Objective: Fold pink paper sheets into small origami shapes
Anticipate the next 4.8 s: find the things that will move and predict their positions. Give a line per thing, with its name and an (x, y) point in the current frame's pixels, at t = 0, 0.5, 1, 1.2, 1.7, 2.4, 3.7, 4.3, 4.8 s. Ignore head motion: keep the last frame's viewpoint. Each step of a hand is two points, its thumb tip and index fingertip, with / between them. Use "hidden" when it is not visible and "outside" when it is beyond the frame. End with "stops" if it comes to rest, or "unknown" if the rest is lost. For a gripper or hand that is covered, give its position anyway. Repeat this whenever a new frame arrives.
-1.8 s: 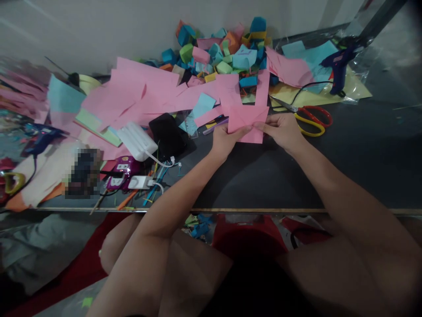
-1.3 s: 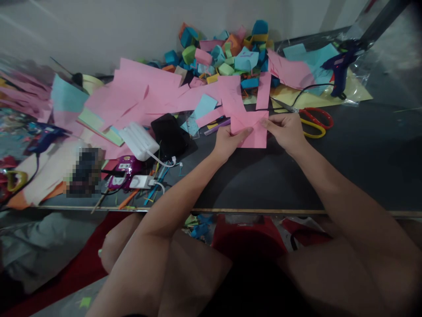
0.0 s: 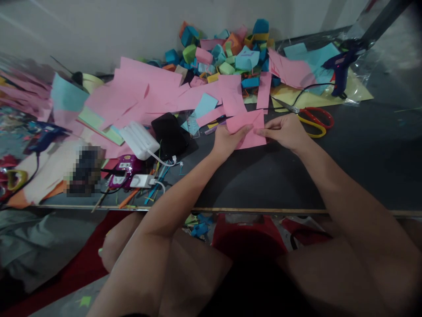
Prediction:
folded pink paper: (247, 129) (249, 131) (249, 130) (248, 130) (245, 128) (240, 125) (244, 128) (246, 129) (248, 133)
left hand: (252, 125)/(245, 126) (257, 130)/(247, 128) (257, 129)/(248, 129) (257, 128)/(242, 137) unknown

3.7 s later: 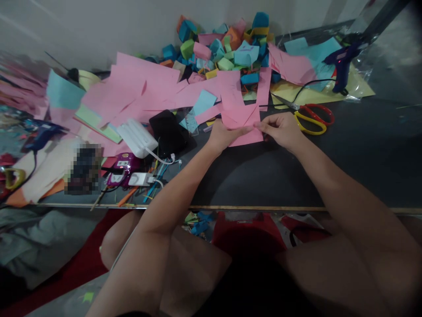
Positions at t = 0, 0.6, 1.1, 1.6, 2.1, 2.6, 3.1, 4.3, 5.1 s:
folded pink paper: (243, 125) (245, 127) (247, 130) (250, 124) (249, 132) (251, 129) (250, 128) (245, 126) (251, 122)
left hand: (252, 128)/(241, 121) (254, 130)/(246, 122) (255, 131)/(250, 123) (252, 125)/(248, 123) (238, 119)/(248, 124) (247, 124)/(245, 119) (246, 117)/(245, 125) (250, 122)/(249, 124) (250, 122)/(244, 132)
right hand: (250, 124)/(261, 133) (247, 124)/(258, 134) (250, 122)/(255, 129) (250, 126)/(251, 124) (256, 128)/(250, 124) (255, 122)/(254, 124) (251, 129)/(252, 127) (243, 129)/(250, 138) (250, 122)/(253, 122)

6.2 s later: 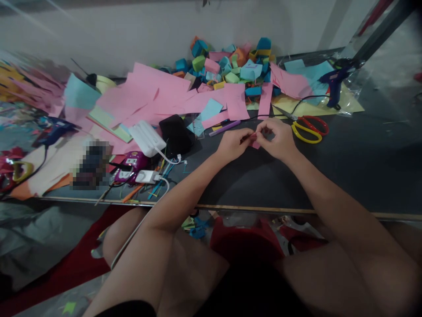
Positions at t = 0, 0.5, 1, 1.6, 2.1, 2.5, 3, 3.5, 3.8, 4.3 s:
folded pink paper: (255, 141) (254, 133) (254, 131) (256, 134) (257, 135) (250, 131) (252, 129) (251, 131) (258, 133) (259, 132)
left hand: (253, 136)/(254, 140) (254, 129)/(251, 131) (251, 130)/(252, 130) (255, 132)/(256, 137) (255, 130)/(252, 133) (250, 123)/(246, 126) (241, 114)/(245, 127) (249, 130)/(253, 130) (246, 136)/(258, 134) (250, 133)/(256, 132)
right hand: (258, 135)/(257, 136) (252, 128)/(254, 130) (253, 130)/(252, 133) (258, 136)/(259, 136) (262, 135)/(265, 134) (252, 130)/(255, 133) (251, 133)/(255, 136) (253, 138)/(255, 139) (260, 137)/(265, 135) (266, 133)/(271, 129)

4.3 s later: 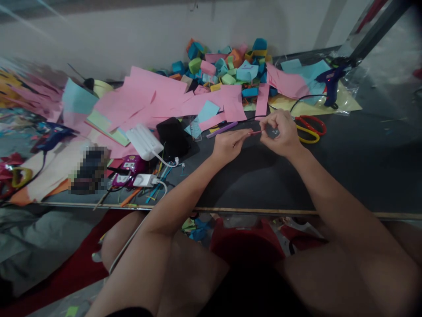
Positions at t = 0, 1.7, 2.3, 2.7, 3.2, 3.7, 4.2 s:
folded pink paper: (256, 133) (253, 137) (245, 133) (249, 131) (249, 128) stops
left hand: (247, 134)/(253, 133) (252, 134)/(250, 137) (238, 124)/(237, 126) (254, 140)/(249, 118) (245, 131)/(240, 118) (251, 138)/(249, 117) (239, 130)/(242, 135)
right hand: (264, 134)/(268, 129) (250, 137)/(257, 122) (251, 135)/(255, 128) (249, 129)/(254, 138) (253, 126)/(256, 132) (252, 133)/(259, 117) (260, 121)/(262, 126)

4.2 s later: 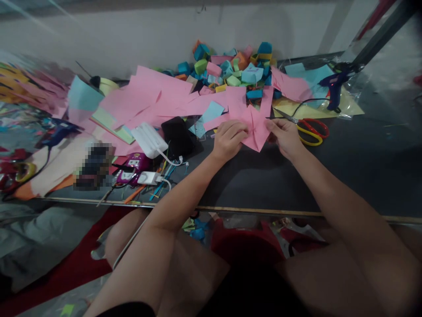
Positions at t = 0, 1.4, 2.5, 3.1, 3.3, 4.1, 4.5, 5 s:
left hand: (243, 131)/(245, 136) (253, 126)/(249, 122) (252, 125)/(247, 129) (248, 125)/(246, 133) (249, 124)/(245, 134) (247, 124)/(245, 130) (252, 129)/(245, 108) (238, 116)/(239, 125)
right hand: (264, 122)/(266, 128) (262, 123)/(263, 130) (265, 121)/(261, 130) (267, 121)/(270, 138) (265, 122)/(269, 139) stops

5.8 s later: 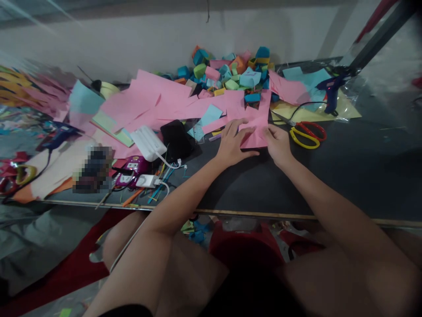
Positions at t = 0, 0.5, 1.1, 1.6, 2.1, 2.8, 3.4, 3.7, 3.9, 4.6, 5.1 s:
folded pink paper: (255, 133) (253, 131) (259, 136) (254, 142) (246, 147) (248, 143) (251, 142) stops
left hand: (259, 152)/(252, 130) (254, 151)/(250, 127) (237, 144)/(246, 147) (228, 145)/(239, 147) (230, 141)/(234, 152) (248, 156)/(250, 150) (248, 154)/(248, 154) (247, 150)/(247, 153) (248, 148)/(246, 151) (245, 147)/(240, 150) (241, 147)/(240, 150)
right hand: (260, 125)/(256, 132) (255, 130)/(261, 112) (264, 140)/(259, 138) (268, 150)/(269, 146) (254, 154)/(251, 153) (254, 156)/(252, 150) (258, 154)/(254, 152) (261, 153)/(259, 155) (261, 149)/(260, 152) (260, 147)/(268, 151) (260, 146)/(269, 151)

